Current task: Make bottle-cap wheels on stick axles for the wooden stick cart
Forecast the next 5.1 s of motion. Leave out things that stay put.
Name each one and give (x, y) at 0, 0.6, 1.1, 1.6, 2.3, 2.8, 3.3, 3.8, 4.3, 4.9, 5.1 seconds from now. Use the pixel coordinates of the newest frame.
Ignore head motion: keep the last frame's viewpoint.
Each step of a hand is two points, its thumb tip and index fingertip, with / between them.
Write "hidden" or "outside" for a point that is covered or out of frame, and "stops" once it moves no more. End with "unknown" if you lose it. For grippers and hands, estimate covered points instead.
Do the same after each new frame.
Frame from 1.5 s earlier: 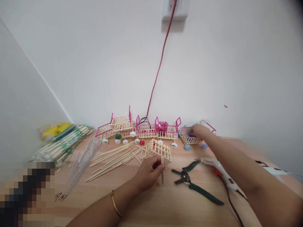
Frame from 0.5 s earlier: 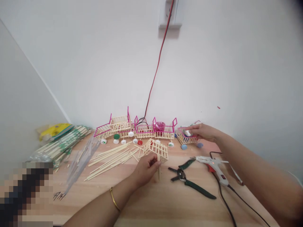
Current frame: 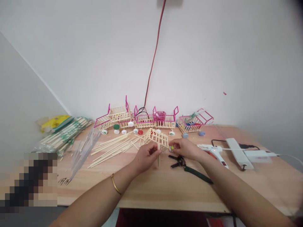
green bottle cap: (172, 148) (174, 152) (166, 161) (166, 161) (166, 161) (166, 161) (166, 161) (166, 161) (165, 161) (162, 158) (162, 158)
short wooden stick: (159, 156) (159, 152) (161, 153) (162, 157) (160, 159) (155, 151) (157, 150) (158, 155) (158, 147) (157, 145) (157, 145)
short wooden stick: (160, 156) (160, 154) (162, 154) (163, 158) (180, 161) (175, 146) (171, 145) (163, 152) (164, 151) stops
left hand: (161, 151)/(156, 155) (161, 149)/(161, 152) (163, 152)/(161, 155) (166, 155)/(161, 157) (163, 153)/(162, 158) (157, 146)/(158, 150) (156, 150)/(159, 146) (167, 155)/(167, 156) (158, 146)/(159, 149) (159, 148)/(159, 141) (158, 147)/(159, 143)
right hand: (172, 150)/(169, 147) (176, 155)/(171, 151) (170, 155)/(169, 155) (165, 161)/(167, 164) (183, 164)/(183, 165) (180, 152)/(181, 154) (172, 151)/(172, 150) (166, 158)/(167, 160) (167, 165)/(166, 160) (167, 152)/(165, 152) (169, 152)/(166, 154)

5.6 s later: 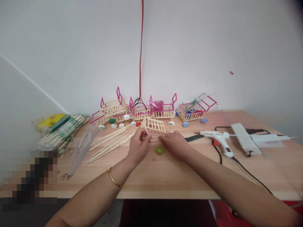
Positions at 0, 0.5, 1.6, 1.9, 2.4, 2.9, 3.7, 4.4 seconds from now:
short wooden stick: (146, 132) (142, 130) (158, 146) (158, 147) (159, 148) (157, 151) (159, 147) (153, 139)
short wooden stick: (157, 141) (157, 135) (159, 146) (159, 147) (161, 148) (159, 151) (161, 147) (168, 135)
left hand: (151, 135)/(147, 136) (147, 132)/(146, 132) (163, 146)/(160, 148) (164, 148)/(161, 150) (161, 144)/(161, 146) (161, 145)/(159, 144) (163, 148)/(161, 150) (156, 138)/(155, 140)
right hand: (163, 142)/(161, 141) (167, 140)/(167, 143) (161, 163)/(156, 130) (161, 162)/(155, 132) (162, 165)/(157, 132) (161, 168)/(154, 135) (162, 162)/(158, 130) (166, 144)/(166, 122)

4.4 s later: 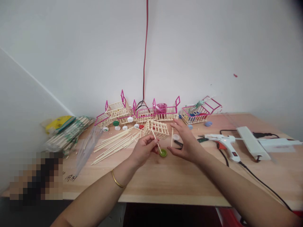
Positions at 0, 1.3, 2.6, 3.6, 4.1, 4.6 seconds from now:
short wooden stick: (157, 142) (163, 148) (156, 142) (150, 117) (151, 128) (151, 128)
short wooden stick: (172, 137) (170, 149) (169, 146) stops
white hot glue gun: (223, 140) (223, 140) (222, 140) (181, 123) (180, 130) (190, 128)
left hand: (160, 140)/(159, 142) (162, 152)/(163, 154) (158, 145)/(160, 146) (156, 119)/(157, 121) (163, 127)/(163, 129) (161, 130)/(160, 133)
right hand: (170, 147)/(170, 124) (169, 143)/(166, 143) (219, 148)/(230, 153) (177, 134)/(177, 135) (174, 135)/(173, 133) (179, 134)/(178, 135)

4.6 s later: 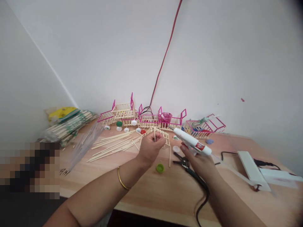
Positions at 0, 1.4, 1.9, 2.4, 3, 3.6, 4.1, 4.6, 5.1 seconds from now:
green bottle cap: (160, 168) (160, 168) (157, 157) (159, 158) stops
short wooden stick: (155, 136) (158, 148) (160, 152) (159, 154) (153, 147) stops
white hot glue gun: (194, 143) (195, 139) (193, 140) (193, 140) (182, 155) (178, 156) stops
left hand: (165, 139)/(163, 142) (159, 159)/(162, 150) (159, 161)/(158, 159) (159, 161)/(160, 157) (158, 144)/(158, 143) (159, 150)/(158, 149) stops
right hand: (182, 147)/(181, 147) (184, 144)/(187, 150) (184, 145)/(185, 150) (183, 146)/(183, 149) (181, 165)/(178, 162) (177, 165)/(178, 164) (175, 163)/(177, 165) stops

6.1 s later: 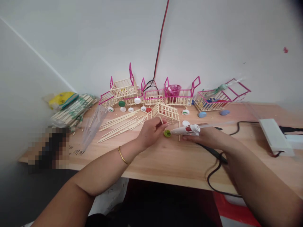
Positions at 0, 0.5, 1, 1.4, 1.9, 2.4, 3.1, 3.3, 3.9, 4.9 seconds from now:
short wooden stick: (162, 123) (163, 123) (163, 123) (165, 125) (165, 125) (166, 125) (167, 126) stops
white hot glue gun: (187, 131) (188, 130) (188, 130) (192, 128) (195, 126) (200, 124) (202, 119) stops
left hand: (167, 125)/(166, 124) (168, 126)/(167, 125) (168, 127)/(167, 126) (170, 128)/(168, 128) (170, 128)/(168, 130) (171, 129)/(168, 130) stops
right hand: (184, 137)/(186, 138) (184, 136)/(186, 137) (185, 137)/(187, 138) (188, 135)/(188, 135) (190, 134)/(189, 134) (192, 132)/(193, 131) (192, 127)/(190, 123) stops

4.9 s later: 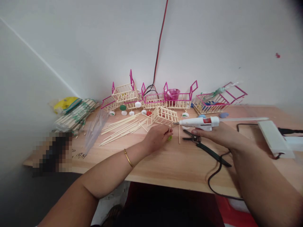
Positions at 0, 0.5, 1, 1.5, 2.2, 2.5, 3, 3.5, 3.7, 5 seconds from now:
white hot glue gun: (200, 123) (200, 123) (202, 123) (203, 122) (207, 125) (204, 127) (198, 131) (197, 132) (197, 131) (199, 130)
left hand: (171, 133)/(170, 135) (172, 134)/(168, 136) (173, 136)/(170, 135) (173, 139)/(172, 131) (168, 139)/(170, 137) (167, 140)/(168, 138) (167, 142)/(167, 138) (166, 142)/(167, 137) (166, 142)/(168, 137) (168, 137)/(166, 138)
right hand: (192, 131)/(190, 128) (192, 131)/(190, 129) (192, 132)/(192, 130) (191, 132)/(199, 132) (195, 135)/(196, 134) (195, 137)/(194, 134) (191, 140)/(191, 138) (191, 140)/(190, 138) (191, 141)/(189, 138) (193, 139)/(191, 137)

